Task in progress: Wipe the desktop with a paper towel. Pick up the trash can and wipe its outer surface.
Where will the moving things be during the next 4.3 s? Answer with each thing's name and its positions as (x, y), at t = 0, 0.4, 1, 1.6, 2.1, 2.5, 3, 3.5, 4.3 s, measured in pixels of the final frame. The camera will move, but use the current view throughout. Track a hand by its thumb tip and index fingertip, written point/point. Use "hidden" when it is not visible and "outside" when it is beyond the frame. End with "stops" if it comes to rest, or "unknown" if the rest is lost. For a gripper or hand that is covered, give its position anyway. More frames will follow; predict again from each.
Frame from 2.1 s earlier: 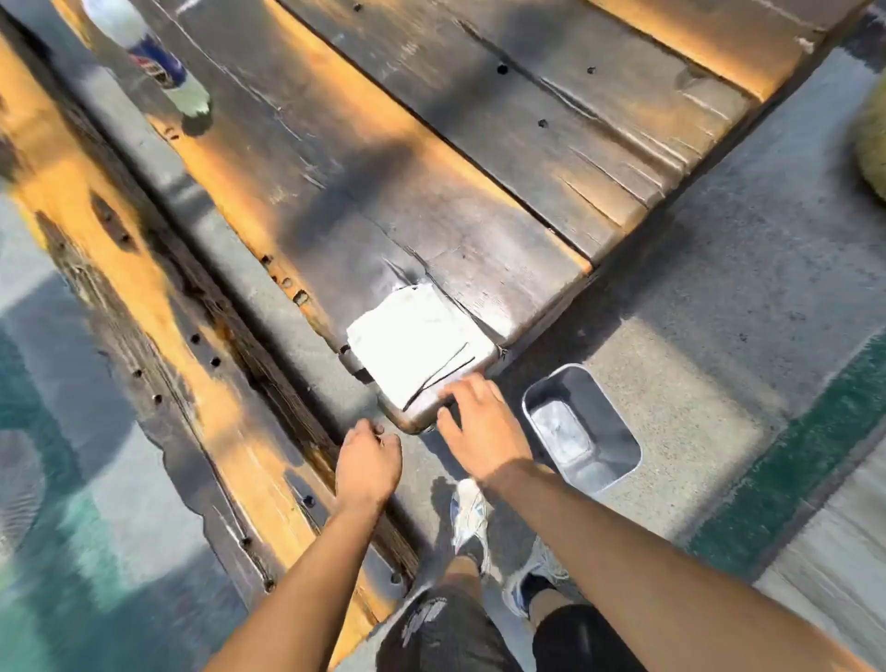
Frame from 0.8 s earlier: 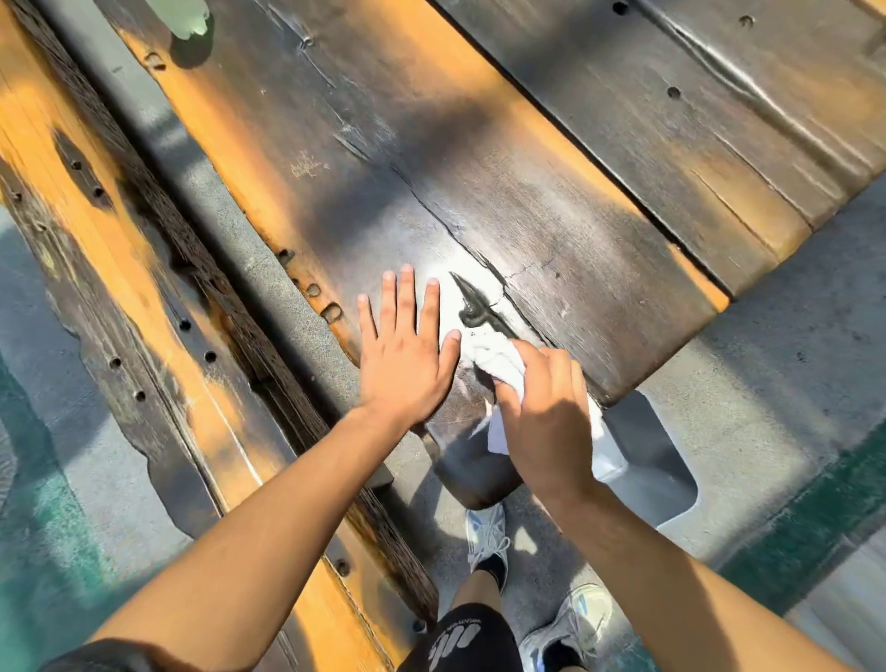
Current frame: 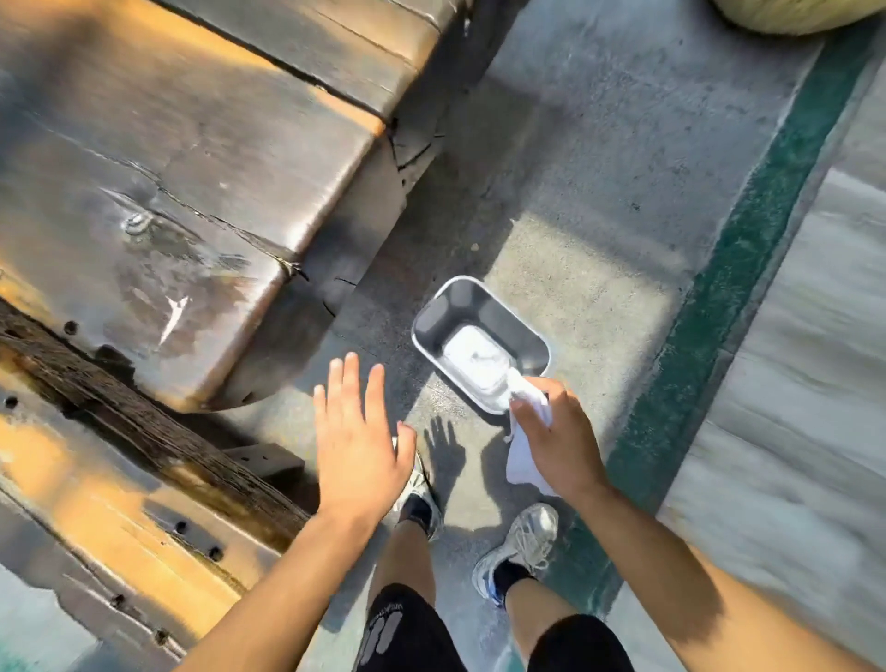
white paper towel: (527, 432) (566, 442) (557, 401) (542, 342) (510, 339) (511, 342) (534, 349) (502, 340) (533, 359)
left hand: (404, 431)/(381, 384) (501, 428)/(486, 414) (543, 380)/(537, 376) (502, 326)/(501, 342) (455, 321)/(461, 329) (457, 307)/(467, 322) (445, 316)/(451, 318) (458, 327)/(461, 338) (460, 338)/(474, 340)
right hand: (520, 402)/(527, 383) (568, 411)/(566, 402) (562, 381)/(561, 371) (548, 328)/(544, 321) (514, 321)/(504, 315) (500, 328)/(503, 305) (540, 340)/(549, 322) (491, 321)/(491, 315) (530, 345)/(532, 340)

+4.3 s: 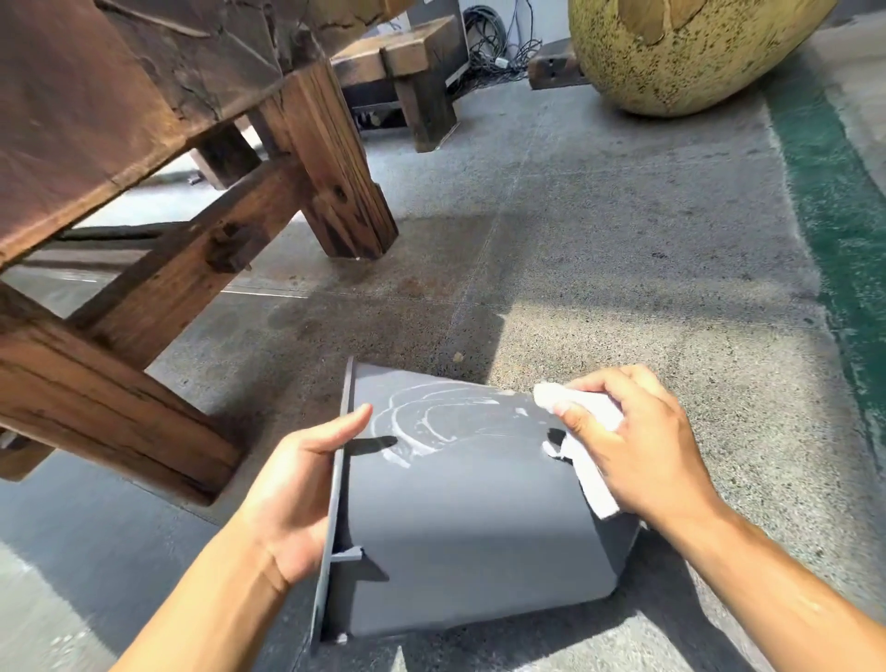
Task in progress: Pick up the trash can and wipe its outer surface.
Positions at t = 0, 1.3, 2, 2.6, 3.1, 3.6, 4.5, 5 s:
white paper towel: (584, 441) (513, 495) (570, 447) (580, 455) (477, 490) (485, 544) (441, 519) (624, 442)
gray plastic trash can: (471, 502) (458, 488) (451, 486) (452, 502) (467, 510) (484, 510) (502, 527) (494, 526)
left hand: (379, 418)/(426, 428) (359, 417)/(431, 421) (349, 425)/(420, 431) (351, 443)/(415, 454) (359, 412)/(418, 430) (369, 438)/(435, 448) (340, 421)/(444, 437) (357, 420)/(435, 442)
right hand: (558, 400)/(565, 400) (495, 461)/(500, 458) (562, 407)/(568, 410) (575, 416)/(572, 420) (465, 527)/(449, 477) (456, 557)/(445, 509) (420, 497)/(434, 480) (626, 411)/(630, 411)

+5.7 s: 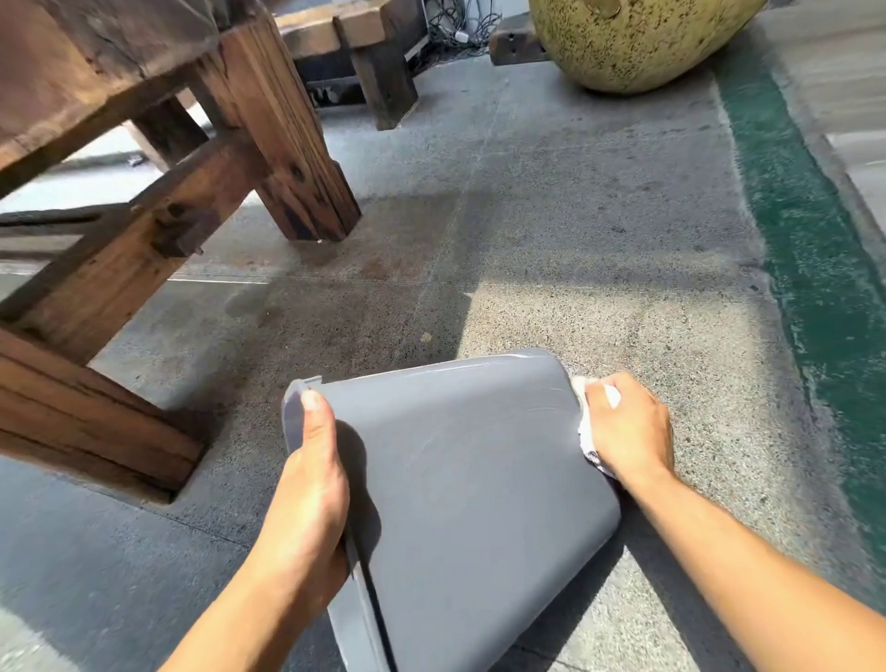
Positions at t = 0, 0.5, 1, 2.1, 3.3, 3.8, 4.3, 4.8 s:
white paper towel: (592, 420) (381, 434) (608, 418) (555, 407) (423, 414) (557, 386) (503, 397) (501, 404)
gray plastic trash can: (478, 507) (493, 516) (474, 513) (432, 446) (450, 438) (444, 457) (460, 460) (487, 492)
right hand: (599, 385)/(601, 390) (347, 446)/(340, 418) (612, 390)/(612, 392) (548, 381)/(538, 364) (388, 383)/(376, 369) (534, 360)/(523, 351) (473, 347)/(480, 344) (460, 359)/(451, 357)

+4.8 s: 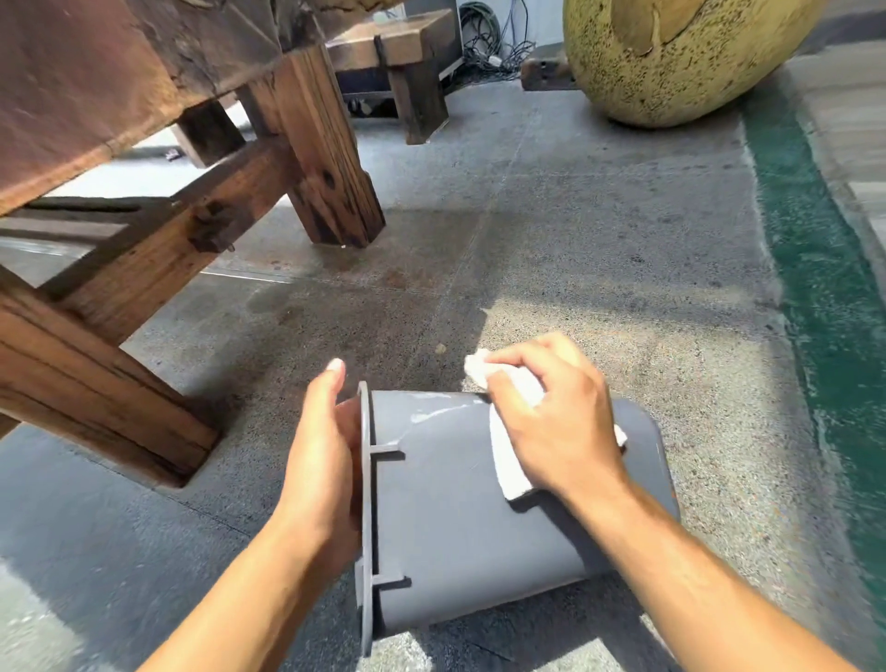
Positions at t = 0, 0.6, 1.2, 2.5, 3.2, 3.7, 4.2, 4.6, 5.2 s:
white paper towel: (519, 420) (601, 443) (409, 480) (511, 459) (566, 451) (494, 476) (568, 459) (424, 512) (518, 426)
gray plastic trash can: (501, 502) (482, 509) (485, 482) (467, 490) (441, 476) (453, 486) (442, 492) (459, 484) (449, 489)
left hand: (357, 365)/(435, 411) (361, 398)/(369, 442) (347, 396)/(424, 416) (349, 407)/(423, 420) (364, 416)/(420, 433) (342, 411)/(417, 427) (342, 416)/(396, 441) (340, 453)/(349, 489) (341, 426)/(344, 483)
right hand: (484, 374)/(475, 370) (590, 403)/(586, 413) (372, 436)/(374, 423) (491, 427)/(484, 414) (554, 412)/(549, 407) (470, 431)/(470, 421) (552, 427)/(548, 416) (416, 491)/(411, 483) (468, 446)/(461, 412)

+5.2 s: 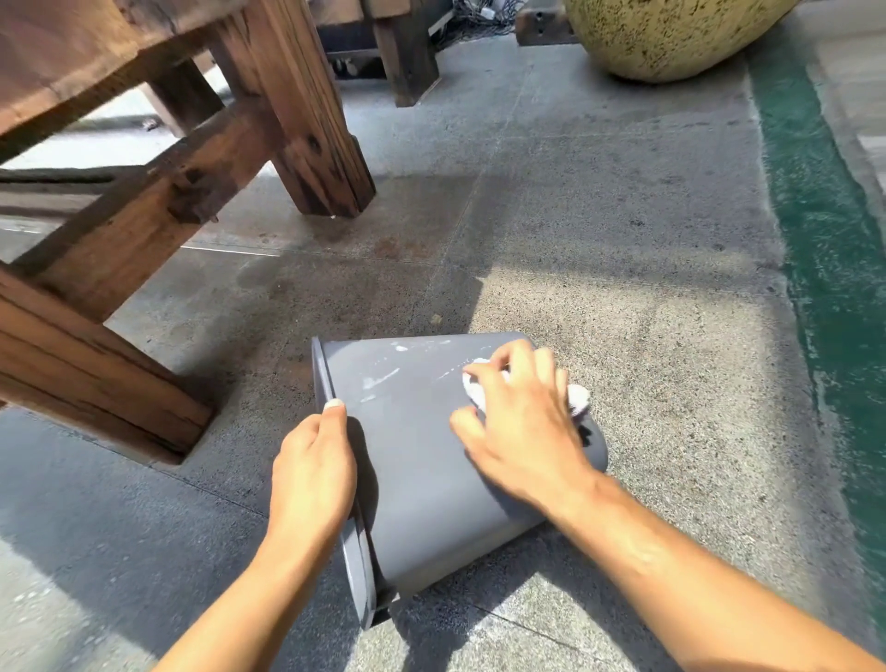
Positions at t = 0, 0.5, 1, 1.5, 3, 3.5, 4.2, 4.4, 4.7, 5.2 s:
white paper towel: (515, 392) (418, 484) (512, 390) (427, 410) (420, 426) (568, 368) (451, 413) (583, 383) (469, 397) (607, 369)
gray plastic trash can: (446, 457) (455, 457) (443, 470) (463, 474) (516, 499) (474, 456) (482, 440) (453, 426) (477, 420) (478, 432)
left hand: (333, 396)/(337, 453) (323, 394)/(360, 444) (335, 408)/(345, 478) (330, 396)/(357, 422) (364, 398)/(399, 414) (341, 353)/(413, 385) (379, 379)/(413, 402) (371, 371)/(407, 394) (396, 361)/(428, 377) (380, 405)/(413, 423)
right hand: (464, 413)/(456, 379) (386, 487)/(383, 433) (504, 371)/(501, 352) (415, 405)/(404, 377) (415, 436)/(407, 404) (548, 336)/(546, 319) (442, 391)/(438, 364) (564, 356)/(565, 334) (442, 372)/(442, 347) (590, 330)/(590, 311)

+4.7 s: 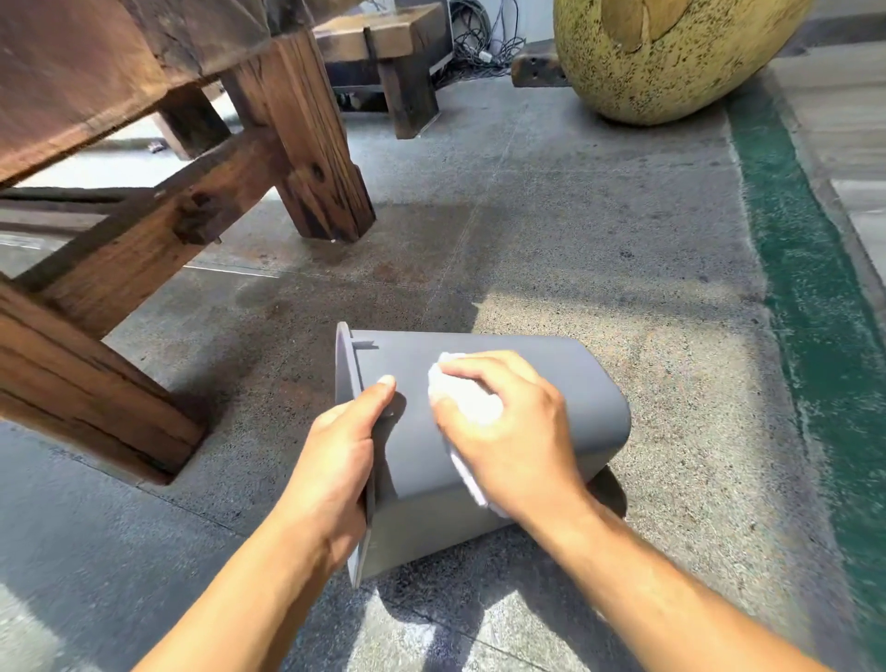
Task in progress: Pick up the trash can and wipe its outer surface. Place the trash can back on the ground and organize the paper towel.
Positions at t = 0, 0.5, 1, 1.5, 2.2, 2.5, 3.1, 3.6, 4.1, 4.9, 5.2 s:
white paper towel: (467, 420) (599, 395) (412, 407) (620, 414) (579, 518) (573, 535) (571, 545) outside hidden hidden hidden
gray plastic trash can: (473, 443) (473, 455) (482, 442) (446, 430) (434, 396) (433, 413) (430, 406) (413, 367) stops
left hand: (397, 384)/(427, 400) (380, 427)/(412, 445) (429, 504)/(430, 442) (373, 466)/(390, 397) (532, 461)/(552, 430) (296, 378)/(290, 371) (369, 484)/(395, 500) outside unknown
right hand: (441, 396)/(441, 371) (583, 357)/(582, 339) (397, 402)/(395, 374) (607, 378)/(608, 362) (543, 483)/(528, 451) (538, 514)/(528, 464) (534, 531)/(537, 468) (622, 668)/outside unknown

